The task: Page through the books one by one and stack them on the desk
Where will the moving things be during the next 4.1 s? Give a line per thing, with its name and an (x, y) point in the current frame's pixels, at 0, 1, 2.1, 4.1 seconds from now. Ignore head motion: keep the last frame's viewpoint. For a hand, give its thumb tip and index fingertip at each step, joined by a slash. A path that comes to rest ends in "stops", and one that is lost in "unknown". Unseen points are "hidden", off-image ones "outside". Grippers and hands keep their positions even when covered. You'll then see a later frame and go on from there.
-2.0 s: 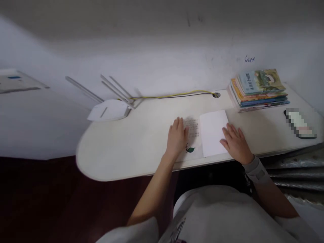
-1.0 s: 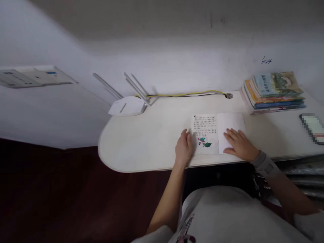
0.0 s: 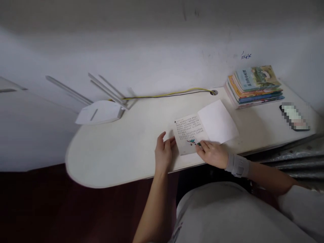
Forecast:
yellow illustrated children's book: (205, 130) (206, 129) (208, 130) (226, 120)
right hand: (201, 151)/(196, 147) (224, 140)/(220, 136) (200, 140)/(198, 127) (243, 109)/(230, 106)

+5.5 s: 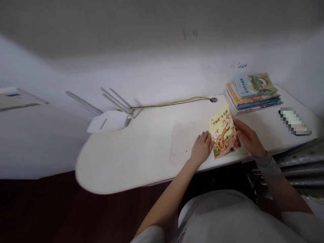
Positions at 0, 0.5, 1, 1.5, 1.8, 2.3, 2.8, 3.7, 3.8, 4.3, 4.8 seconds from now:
yellow illustrated children's book: (224, 133) (222, 137) (220, 137) (218, 138) (220, 138) (219, 139) (218, 139) (217, 139) (217, 139) (215, 139) (214, 138)
clear plastic book cover: (188, 142) (187, 141) (183, 143) (183, 143) (184, 143) (183, 143) (182, 144) (181, 144) (182, 144) (181, 144) (180, 146)
left hand: (213, 143)/(212, 135) (201, 148)/(194, 137) (193, 143)/(194, 139) (199, 146)/(195, 137) (201, 146)/(194, 136) (200, 146)/(193, 136) (200, 150)/(193, 138) (200, 150)/(193, 138) (200, 150)/(193, 138) (198, 152)/(192, 139) (213, 158)/(216, 147)
right hand: (236, 133)/(231, 120) (204, 141)/(201, 131) (199, 140)/(197, 131) (201, 127)/(201, 115) (205, 128)/(205, 120) (203, 129)/(203, 123) (202, 125)/(200, 119) (201, 142)/(201, 135) (200, 142)/(200, 134) (197, 140)/(197, 134) (204, 124)/(202, 116)

